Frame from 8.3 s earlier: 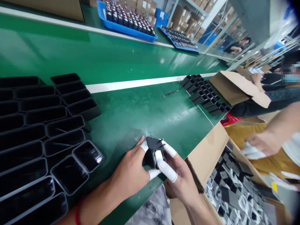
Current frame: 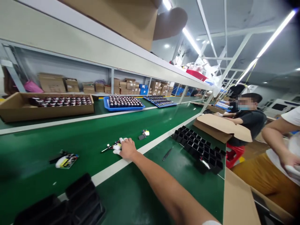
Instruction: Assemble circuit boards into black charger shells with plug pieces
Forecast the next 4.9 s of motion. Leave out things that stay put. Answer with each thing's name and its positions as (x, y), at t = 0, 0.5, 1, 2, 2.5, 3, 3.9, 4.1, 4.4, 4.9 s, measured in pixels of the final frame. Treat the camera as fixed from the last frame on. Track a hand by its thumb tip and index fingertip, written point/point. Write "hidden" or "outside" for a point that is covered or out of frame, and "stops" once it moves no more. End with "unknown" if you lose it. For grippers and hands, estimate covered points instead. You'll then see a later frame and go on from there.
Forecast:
circuit board with black plug piece: (117, 148) (155, 164) (201, 209) outside outside outside outside outside outside outside
right hand: (113, 149)/(117, 143) (159, 161)/(150, 163) (213, 212)/(192, 195) outside outside outside outside outside outside outside

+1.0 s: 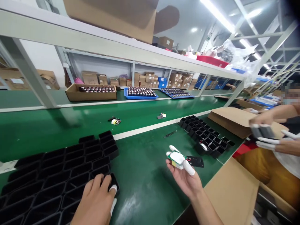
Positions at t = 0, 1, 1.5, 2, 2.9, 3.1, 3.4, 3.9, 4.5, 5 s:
black charger shell: (112, 184) (157, 187) (158, 194) (157, 198) (157, 198) (157, 198) (157, 198) (157, 199) (158, 201) (160, 196)
circuit board with black plug piece: (177, 159) (182, 179) (184, 204) (169, 202) (166, 199) (167, 202) (170, 208) (169, 207) (166, 202) (163, 197)
left hand: (97, 202)/(111, 193) (157, 199)/(149, 167) (161, 213)/(158, 178) (164, 214)/(165, 179) (166, 214)/(168, 185) (165, 215)/(167, 183) (165, 214)/(167, 180) (164, 217)/(164, 179) (164, 218)/(165, 183) (164, 209)/(163, 179)
right hand: (184, 159)/(174, 152) (193, 181)/(183, 173) outside/(192, 182) outside/(173, 184) (177, 208)/(173, 181) (172, 222)/(172, 190) outside/(174, 194) outside/(171, 198) (175, 223)/(174, 182) (166, 198)/(164, 176)

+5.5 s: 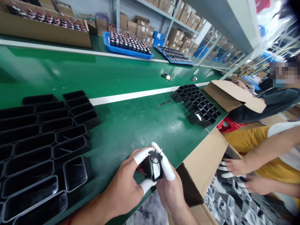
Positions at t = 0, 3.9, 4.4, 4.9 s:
black charger shell: (152, 167) (183, 107) stops
circuit board with black plug piece: (156, 167) (187, 104) stops
black charger shell: (75, 173) hidden hidden (129, 157)
right hand: (160, 157)/(152, 145) (167, 153)/(165, 142) (166, 150)/(165, 140) (164, 143)/(164, 134)

